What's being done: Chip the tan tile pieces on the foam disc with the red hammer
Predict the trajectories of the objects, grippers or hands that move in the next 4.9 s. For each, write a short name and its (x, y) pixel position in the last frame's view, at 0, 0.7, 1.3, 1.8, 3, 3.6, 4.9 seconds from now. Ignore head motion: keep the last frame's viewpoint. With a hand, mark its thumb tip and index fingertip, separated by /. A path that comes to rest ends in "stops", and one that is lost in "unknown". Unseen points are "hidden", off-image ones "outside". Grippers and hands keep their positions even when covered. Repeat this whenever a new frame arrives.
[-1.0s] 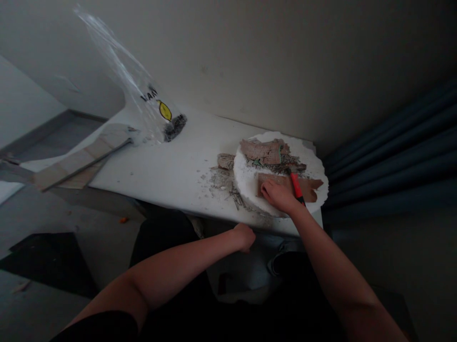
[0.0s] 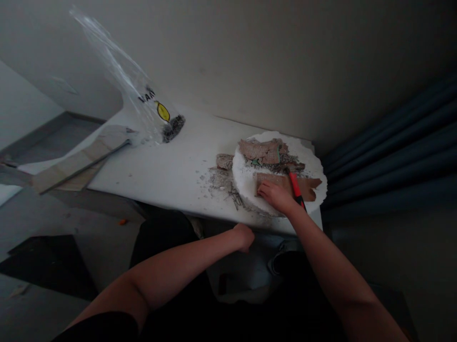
left hand: (248, 256)/(249, 244) (248, 256)/(248, 245) (247, 256)/(249, 246) (247, 257)/(249, 247) (248, 257)/(250, 246) (256, 197)/(257, 185) (238, 184)/(236, 186)
right hand: (260, 192)/(259, 195) (260, 191)/(259, 191) (248, 203)/(250, 204) (262, 193)/(261, 189) (260, 190)/(259, 191) (260, 190)/(259, 190) (274, 189)/(274, 187)

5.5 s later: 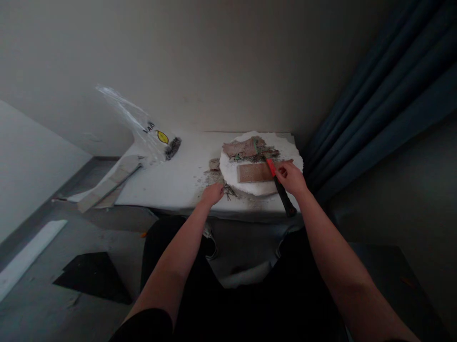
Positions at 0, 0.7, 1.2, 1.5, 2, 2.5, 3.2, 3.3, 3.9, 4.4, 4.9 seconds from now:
hammer with red and black handle: (275, 175) (275, 176) (273, 173) (273, 173) (273, 173) (273, 173) (273, 171) (274, 171) (261, 182) (256, 180) (255, 180)
left hand: (222, 193)/(222, 192) (219, 186)/(219, 185) (240, 172)/(241, 173) (239, 171)/(240, 172) (241, 177)/(240, 178) stops
right hand: (276, 172)/(276, 173) (273, 183)/(277, 175) (271, 181)/(276, 174) (271, 182)/(276, 174) (272, 184)/(275, 175) (271, 184)/(275, 175) (275, 183)/(275, 165) (273, 181)/(275, 162) (264, 195)/(263, 175) (263, 197)/(258, 177) (263, 198)/(256, 177)

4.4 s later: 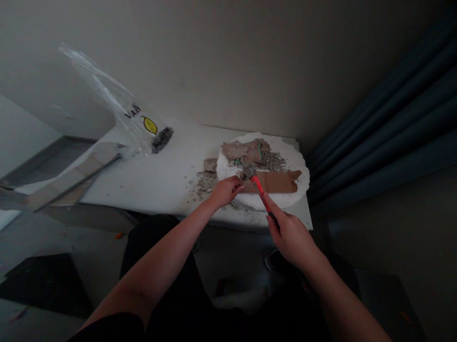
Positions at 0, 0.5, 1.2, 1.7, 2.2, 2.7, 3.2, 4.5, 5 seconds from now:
hammer with red and black handle: (264, 198) (261, 197) (259, 200) (260, 194) (259, 194) (256, 199) (259, 198) (273, 194) (274, 195)
left hand: (243, 187)/(241, 189) (244, 188)/(242, 191) (242, 189)/(241, 191) (243, 190)/(241, 192) (242, 190)/(240, 192) (241, 195)/(239, 181) (241, 195)/(240, 180) (214, 200)/(215, 199) (218, 199)/(218, 196)
right hand: (270, 219)/(265, 193) (269, 220)/(262, 193) (268, 222)/(261, 194) (267, 220)/(261, 193) (266, 221)/(260, 194) (265, 223)/(259, 196) (265, 223)/(260, 197) (277, 213)/(274, 191) (277, 213)/(276, 191)

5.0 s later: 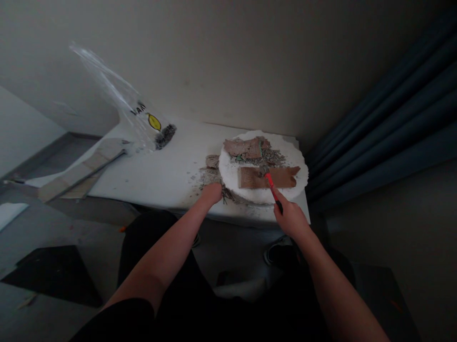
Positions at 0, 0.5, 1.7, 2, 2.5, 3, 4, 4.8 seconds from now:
hammer with red and black handle: (273, 190) (273, 189) (273, 189) (273, 190) (272, 188) (267, 191) (260, 192) (264, 192)
left hand: (220, 194)/(219, 192) (219, 189)/(220, 190) (246, 181)/(246, 181) (246, 181)/(246, 181) (247, 182)/(247, 181) (247, 183)/(242, 174) (246, 184)/(243, 174) (244, 185)/(241, 169)
right hand: (276, 206)/(275, 186) (276, 206)/(275, 186) (276, 206)/(276, 185) (276, 206)/(276, 185) (276, 206)/(274, 186) (272, 213)/(268, 188) (268, 215)/(263, 189) (268, 216)/(264, 191)

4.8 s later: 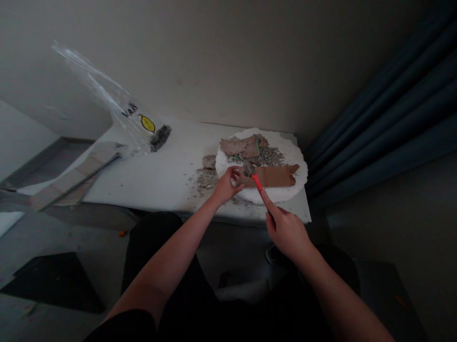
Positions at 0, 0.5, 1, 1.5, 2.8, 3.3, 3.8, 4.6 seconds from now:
hammer with red and black handle: (262, 192) (255, 197) (272, 191) (271, 190) (271, 190) (271, 190) (266, 189) (262, 193)
left hand: (241, 185)/(238, 169) (217, 184)/(217, 179) (216, 194)/(218, 193) (218, 195)/(218, 193) (245, 180)/(244, 180) (245, 182)/(245, 178) (245, 183)/(241, 172) (242, 184)/(238, 169)
right hand: (268, 216)/(262, 190) (265, 220)/(259, 195) (276, 209)/(274, 187) (276, 208)/(273, 187) (276, 209)/(274, 186) (277, 208)/(274, 185) (272, 212)/(268, 186) (270, 214)/(265, 189)

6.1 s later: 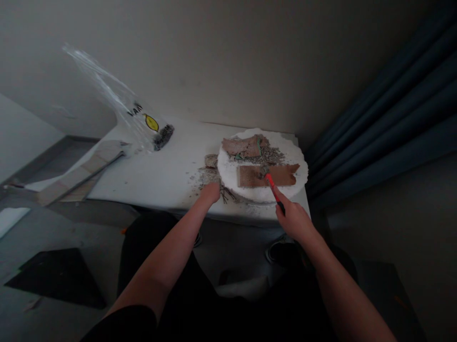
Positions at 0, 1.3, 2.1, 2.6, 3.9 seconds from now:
left hand: (217, 193)/(217, 193) (248, 179)/(247, 178) stops

